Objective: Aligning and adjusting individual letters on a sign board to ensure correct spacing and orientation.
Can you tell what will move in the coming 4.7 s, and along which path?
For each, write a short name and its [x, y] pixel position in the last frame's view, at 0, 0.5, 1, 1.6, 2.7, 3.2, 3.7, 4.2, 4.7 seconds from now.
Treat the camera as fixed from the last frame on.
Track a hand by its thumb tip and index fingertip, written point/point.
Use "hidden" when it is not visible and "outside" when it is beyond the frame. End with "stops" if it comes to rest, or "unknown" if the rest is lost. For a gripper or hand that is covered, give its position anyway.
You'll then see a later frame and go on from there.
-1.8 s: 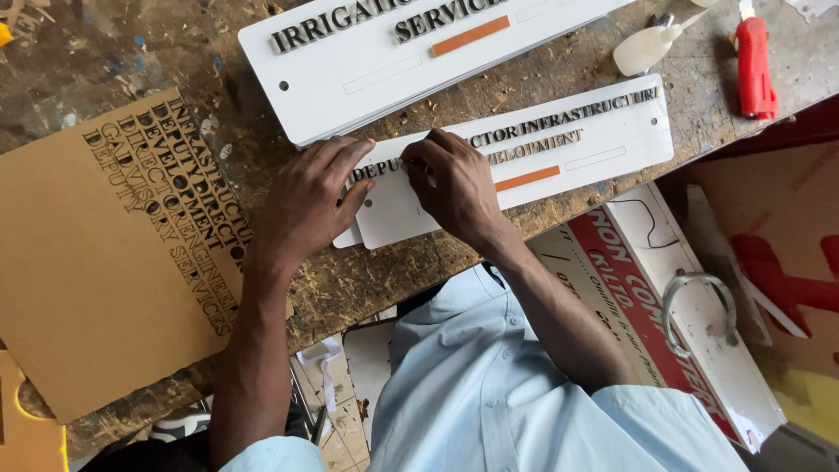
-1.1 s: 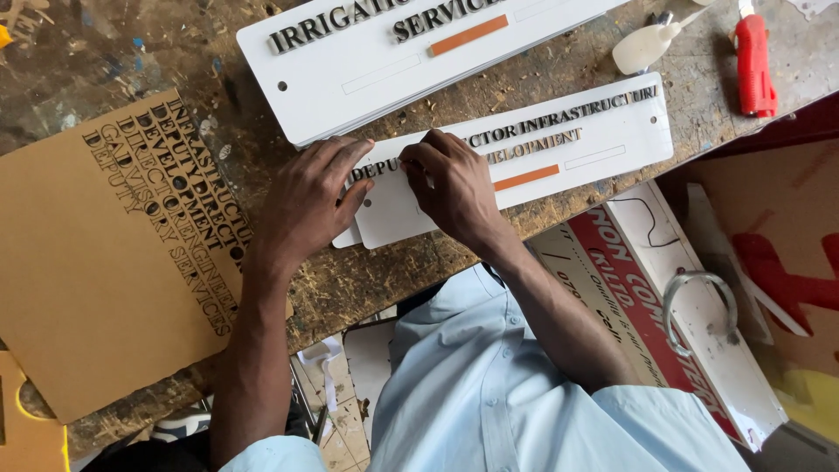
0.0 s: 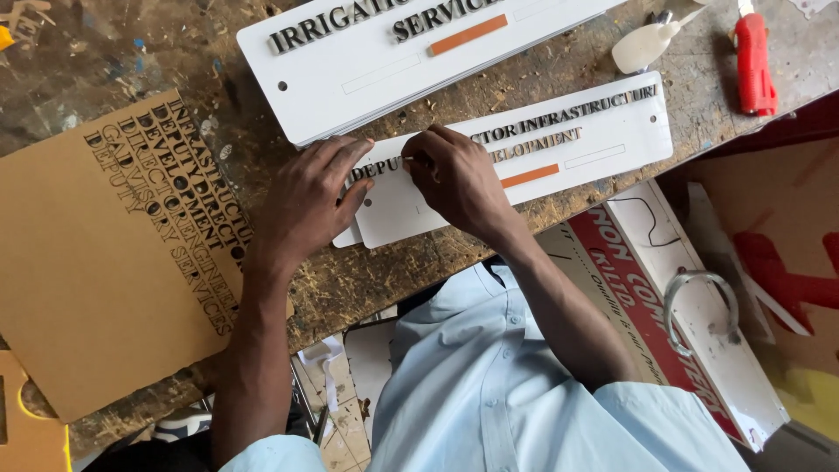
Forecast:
right hand: [413, 167]/[407, 155] [410, 163]/[408, 157] [449, 107]/[443, 108] [459, 90]/[458, 79] [396, 148]/[398, 150] [406, 153]/[403, 146] stops

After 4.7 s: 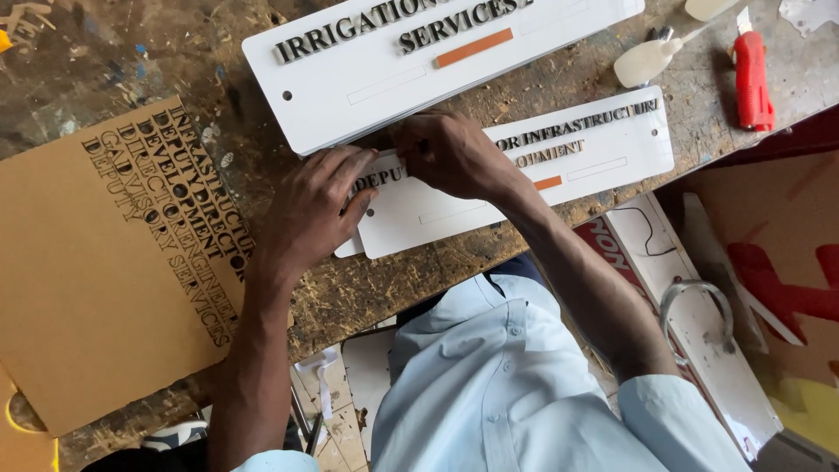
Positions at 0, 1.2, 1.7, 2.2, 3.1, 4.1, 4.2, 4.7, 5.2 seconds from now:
right hand: [410, 160]/[405, 156] [411, 162]/[402, 157] [411, 161]/[401, 157] [485, 115]/[467, 131] [426, 166]/[423, 167] [426, 166]/[422, 161] [427, 163]/[423, 161] [427, 161]/[425, 163] [425, 162]/[423, 168]

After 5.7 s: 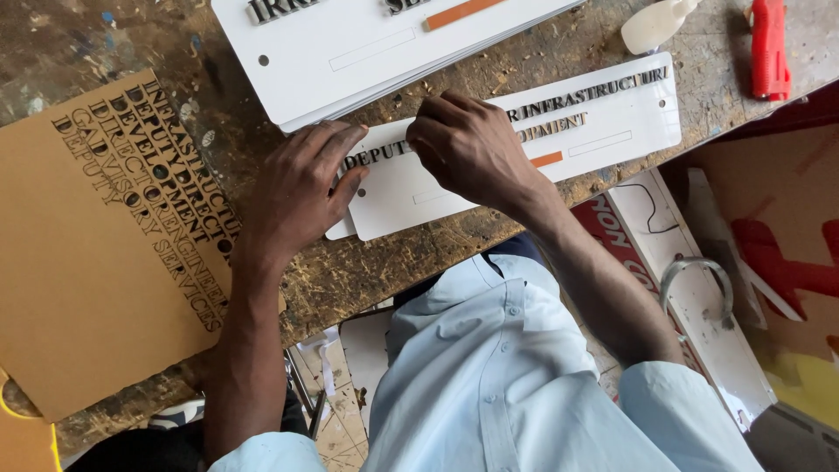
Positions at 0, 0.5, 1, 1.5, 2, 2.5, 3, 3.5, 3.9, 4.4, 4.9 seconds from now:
left hand: [361, 169]/[364, 131] [361, 169]/[364, 131] [362, 167]/[364, 129] [361, 169]/[363, 131] [363, 167]/[364, 130] [361, 173]/[364, 131] [363, 173]/[364, 134] [363, 168]/[366, 134] [413, 170]/[417, 119] [432, 157]/[423, 91] [424, 155]/[426, 93]
right hand: [419, 139]/[413, 141] [415, 136]/[415, 140] [418, 136]/[414, 139] [417, 144]/[416, 147] [423, 141]/[421, 140] [438, 111]/[435, 108] [450, 90]/[450, 95] [466, 96]/[461, 97] [467, 128]/[463, 129] [434, 135]/[433, 135] [433, 140]/[430, 139]

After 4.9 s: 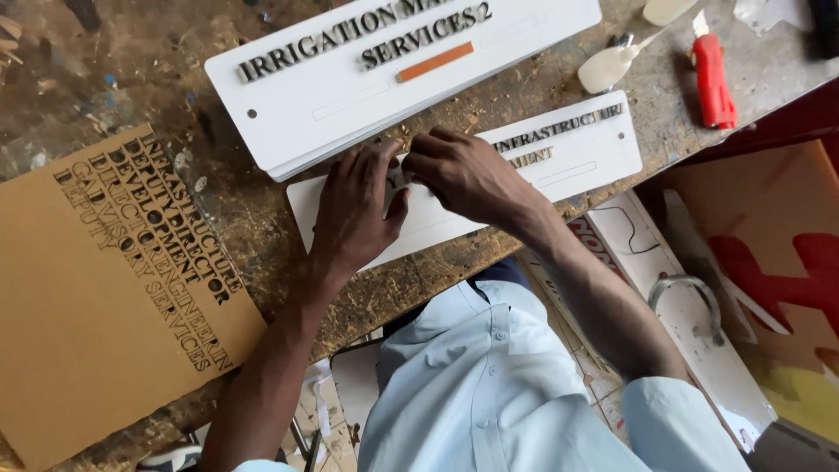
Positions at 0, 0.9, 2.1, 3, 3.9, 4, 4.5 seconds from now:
right hand: [413, 177]/[410, 175] [411, 180]/[412, 177] [419, 175]/[418, 169] [427, 135]/[416, 133] [423, 177]/[415, 182] [424, 178]/[417, 182] [421, 182]/[422, 191]

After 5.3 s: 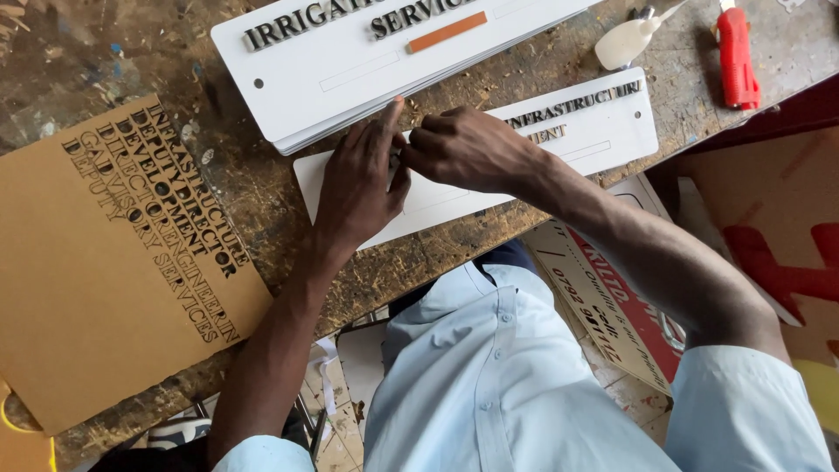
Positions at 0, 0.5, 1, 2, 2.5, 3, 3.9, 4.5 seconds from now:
right hand: [424, 157]/[428, 163] [427, 157]/[428, 161] [431, 153]/[429, 159] [419, 152]/[418, 157] [423, 153]/[421, 150] [417, 146]/[411, 157] [422, 135]/[417, 132] [435, 97]/[426, 99]

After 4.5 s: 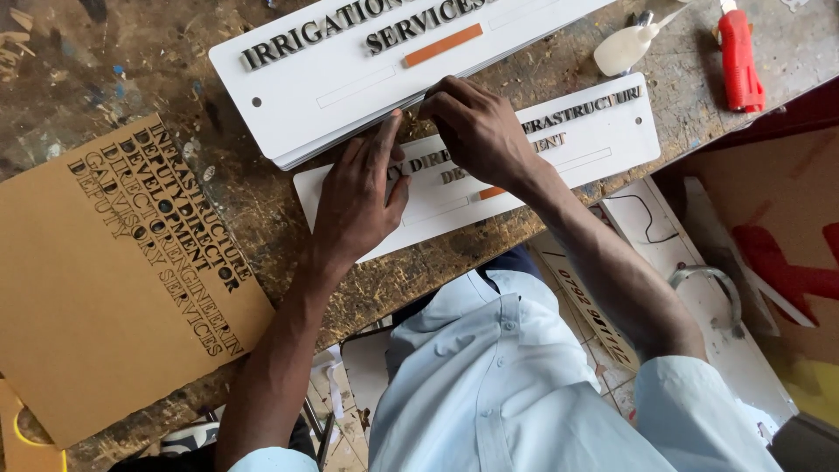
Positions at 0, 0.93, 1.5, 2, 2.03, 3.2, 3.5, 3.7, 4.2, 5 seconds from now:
left hand: [407, 177]/[393, 115] [410, 176]/[412, 143] stops
right hand: [432, 109]/[422, 112] [430, 161]/[430, 156] [432, 159]/[429, 160] [427, 160]/[427, 159] [427, 161]/[427, 159] [437, 162]/[435, 160] [433, 162]/[432, 160] [431, 158]/[428, 156] [444, 137]/[441, 142] [444, 107]/[443, 112]

